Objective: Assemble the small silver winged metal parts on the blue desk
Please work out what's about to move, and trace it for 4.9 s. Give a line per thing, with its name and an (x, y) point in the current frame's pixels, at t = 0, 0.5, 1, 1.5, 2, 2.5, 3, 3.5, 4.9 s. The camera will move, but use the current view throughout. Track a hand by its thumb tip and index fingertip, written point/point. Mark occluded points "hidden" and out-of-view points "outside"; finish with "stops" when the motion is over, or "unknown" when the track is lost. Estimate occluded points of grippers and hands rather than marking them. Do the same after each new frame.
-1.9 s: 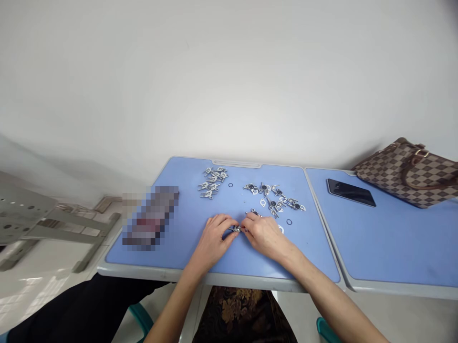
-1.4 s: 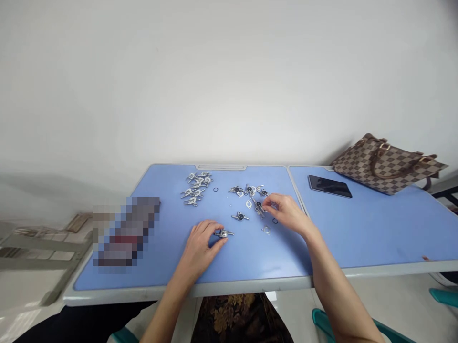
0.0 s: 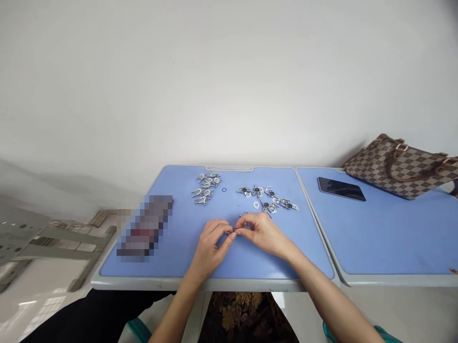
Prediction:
silver ring-shaped cover plate: (274, 230) (274, 230) (274, 230) (274, 230) (274, 230) (274, 230) (274, 230) (272, 228) (277, 202)
right hand: (238, 230)/(236, 233) (233, 232)/(229, 226) (238, 229)/(236, 227) (243, 234)/(238, 230) (237, 236)/(231, 231) (248, 221)/(243, 219) (278, 217)/(274, 220) (276, 230)/(274, 224) (277, 200)/(282, 204)

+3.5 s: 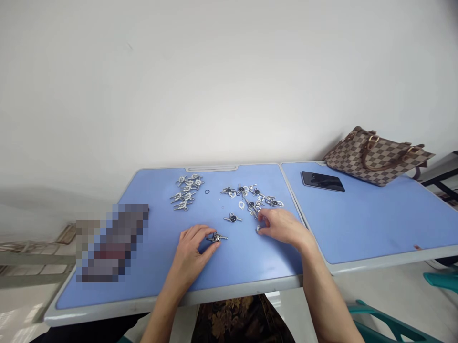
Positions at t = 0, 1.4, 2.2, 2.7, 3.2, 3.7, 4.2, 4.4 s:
silver ring-shaped cover plate: (258, 229) (261, 202) (228, 221) (226, 217) (224, 221) (219, 229) (223, 237) (222, 239)
right hand: (262, 230)/(260, 224) (261, 200)/(266, 203) (238, 221)/(235, 220) (230, 219)/(232, 221) (228, 223)/(226, 225) (223, 231)/(222, 227) (229, 239)/(226, 235) (228, 241)/(226, 237)

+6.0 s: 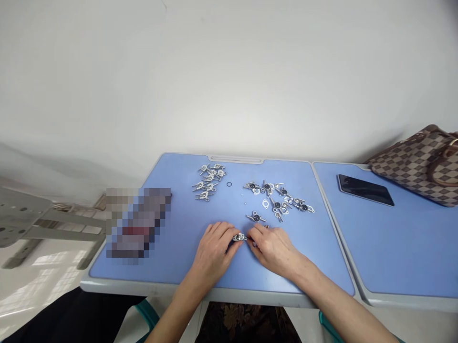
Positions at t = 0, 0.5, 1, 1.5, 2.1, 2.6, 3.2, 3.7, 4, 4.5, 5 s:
small thin screwdriver: hidden hidden hidden hidden hidden hidden hidden hidden hidden (258, 223) (249, 229)
right hand: (251, 240)/(251, 241) (251, 243)/(251, 245) (280, 213)/(276, 215) (284, 231)/(282, 234) (248, 233)/(248, 236) (242, 238)/(242, 239) (241, 235)/(243, 237) (244, 238)/(243, 241) (246, 235)/(242, 240) (257, 222)/(250, 227) (253, 219)/(249, 224)

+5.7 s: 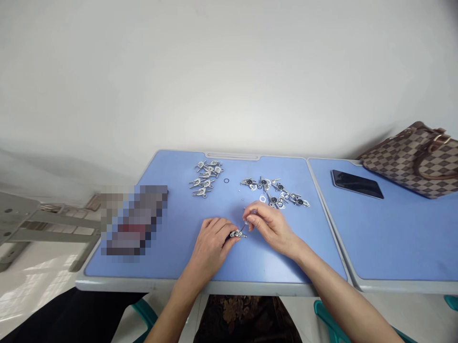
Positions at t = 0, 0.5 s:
right hand: (249, 215)/(245, 222) (245, 224)/(234, 214)

